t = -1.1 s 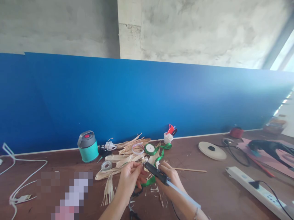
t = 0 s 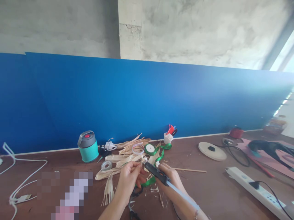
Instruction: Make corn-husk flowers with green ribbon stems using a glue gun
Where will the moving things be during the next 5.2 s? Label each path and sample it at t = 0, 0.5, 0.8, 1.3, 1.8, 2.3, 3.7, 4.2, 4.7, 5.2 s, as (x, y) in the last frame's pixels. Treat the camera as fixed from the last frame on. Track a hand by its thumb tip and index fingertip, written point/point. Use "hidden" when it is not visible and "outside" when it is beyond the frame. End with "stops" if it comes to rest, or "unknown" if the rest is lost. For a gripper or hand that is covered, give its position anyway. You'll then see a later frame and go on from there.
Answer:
black hot glue gun: (157, 174) (156, 166) (155, 158) (154, 158) (157, 168) (153, 173) stops
corn-husk flower: (144, 161) (137, 155) (153, 172) (152, 170) (140, 159) stops
left hand: (144, 163)/(142, 168) (137, 159)/(137, 161) (153, 173)/(150, 178) (152, 173)/(150, 178) (136, 161)/(137, 162) (136, 162)/(137, 167) stops
right hand: (159, 176)/(159, 180) (161, 175)/(156, 166) (161, 169)/(158, 155) (158, 171)/(156, 156) (153, 172)/(154, 173) (150, 175)/(150, 180) (151, 176)/(154, 182) stops

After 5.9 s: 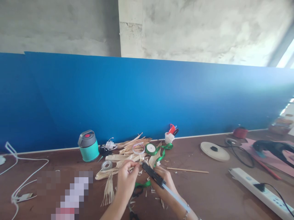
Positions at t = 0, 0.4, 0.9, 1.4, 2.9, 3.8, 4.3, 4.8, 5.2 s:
black hot glue gun: (154, 174) (154, 175) (154, 175) (155, 175) (157, 165) (156, 164) (162, 162) (152, 175) (152, 174)
corn-husk flower: (141, 160) (141, 160) (141, 161) (143, 162) (161, 186) (156, 179) (147, 162) (140, 161) (141, 162)
left hand: (138, 163)/(140, 169) (137, 162)/(139, 168) (138, 163)/(139, 168) (139, 164)/(140, 169) (159, 187)/(156, 189) (155, 183)/(155, 186) (146, 167)/(145, 171) (138, 164)/(139, 167) (139, 165)/(140, 169)
right hand: (152, 177)/(155, 184) (152, 178)/(155, 183) (151, 177)/(155, 182) (152, 176)/(154, 183) (161, 174)/(159, 163) (158, 176)/(155, 169) (159, 167)/(159, 163) (151, 177)/(151, 182) (151, 177)/(151, 183)

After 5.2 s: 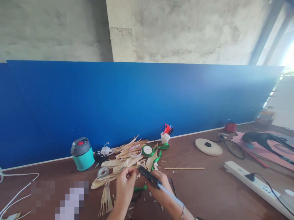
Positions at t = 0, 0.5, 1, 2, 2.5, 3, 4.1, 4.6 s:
black hot glue gun: (150, 177) (150, 177) (150, 177) (151, 177) (156, 167) (154, 164) (152, 166) (161, 164)
corn-husk flower: (138, 165) (138, 165) (139, 165) (139, 164) (136, 169) (146, 177) (145, 176) (132, 164)
left hand: (136, 169)/(137, 172) (136, 169)/(138, 173) (137, 169)/(138, 173) (137, 168)/(137, 172) (145, 172)/(142, 176) (152, 181)/(147, 185) (148, 176)/(149, 185) (137, 169)/(138, 172)
right hand: (149, 179)/(149, 185) (149, 181)/(151, 187) (150, 180)/(151, 188) (150, 180)/(151, 187) (159, 175)/(156, 167) (160, 178)/(157, 164) (158, 178)/(155, 162) (158, 173)/(156, 170)

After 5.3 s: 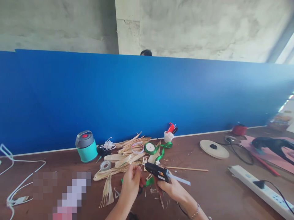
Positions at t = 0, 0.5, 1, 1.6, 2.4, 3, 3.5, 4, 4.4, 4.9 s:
black hot glue gun: (158, 172) (155, 173) (155, 174) (154, 174) (166, 177) (186, 166) (189, 174) stops
corn-husk flower: (142, 163) (143, 161) (143, 162) (142, 161) (138, 160) (133, 153) (124, 147) (130, 148) (133, 148) (135, 149)
green ribbon: (150, 182) (150, 182) (150, 182) (150, 182) (150, 182) (150, 182) (132, 185) (129, 173) (140, 162) (137, 155)
left hand: (141, 165)/(141, 171) (141, 164)/(141, 170) (141, 164)/(140, 170) (139, 163)/(140, 170) (143, 164)/(140, 171) (131, 157)/(134, 160) (127, 154)/(127, 162) (129, 154)/(130, 159) (133, 155)/(132, 159) (137, 154)/(137, 160)
right hand: (159, 184)/(157, 181) (155, 184)/(152, 174) (155, 184)/(151, 176) (156, 183)/(154, 182) (170, 184)/(164, 176) (197, 174)/(187, 163) (142, 177)/(140, 178) (136, 175)/(133, 174) (143, 163)/(142, 164) (142, 153)/(144, 158)

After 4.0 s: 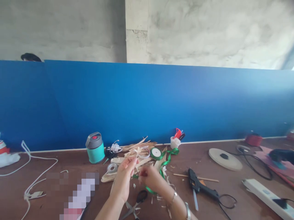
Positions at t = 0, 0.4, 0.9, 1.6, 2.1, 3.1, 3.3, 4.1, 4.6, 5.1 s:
corn-husk flower: (137, 152) (141, 152) (143, 153) (145, 153) (146, 153) (149, 155) (150, 155) (149, 155) (149, 157) (150, 159)
green ribbon: (137, 177) (151, 166) (148, 159) (148, 158) (149, 159) (154, 166) (156, 167) (152, 163) (152, 165) (150, 166)
left hand: (137, 158)/(137, 163) (141, 159)/(139, 163) (145, 158)/(144, 165) (146, 159)/(145, 164) (148, 160)/(146, 164) (148, 160)/(148, 166) (149, 160)/(147, 165) (147, 160)/(145, 165) (149, 162)/(146, 169) (146, 162)/(144, 168)
right hand: (143, 180)/(139, 179) (150, 168)/(149, 169) (149, 158)/(151, 163) (147, 157)/(151, 164) (148, 157)/(151, 164) (148, 159)/(151, 163) (148, 158)/(151, 162) (152, 160)/(152, 148) (157, 163)/(149, 152) (160, 164)/(153, 150)

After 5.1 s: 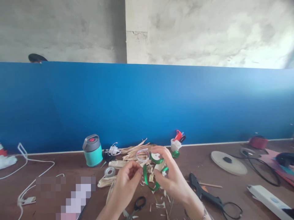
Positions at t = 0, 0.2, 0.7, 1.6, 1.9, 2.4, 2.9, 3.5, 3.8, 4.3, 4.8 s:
green ribbon: (146, 174) (146, 171) (147, 171) (149, 172) (149, 173) (148, 175) (147, 174) (144, 167) (147, 172) (145, 169) (144, 167)
left hand: (144, 167)/(142, 173) (143, 165)/(142, 171) (144, 165)/(143, 173) (142, 168)/(141, 167) (141, 172)/(144, 174) (141, 170)/(144, 172) (141, 170)/(143, 173) (140, 167)/(140, 171) (143, 167)/(142, 172) (142, 166)/(140, 172) (145, 167)/(142, 174)
right hand: (158, 169)/(151, 154) (149, 164)/(148, 160) (148, 164)/(150, 152) (150, 161)/(152, 150) (148, 162)/(152, 151) (147, 162)/(150, 153) (147, 162)/(150, 153) (146, 165)/(149, 152) (146, 162)/(150, 154) (146, 162)/(146, 168) (146, 163)/(147, 169)

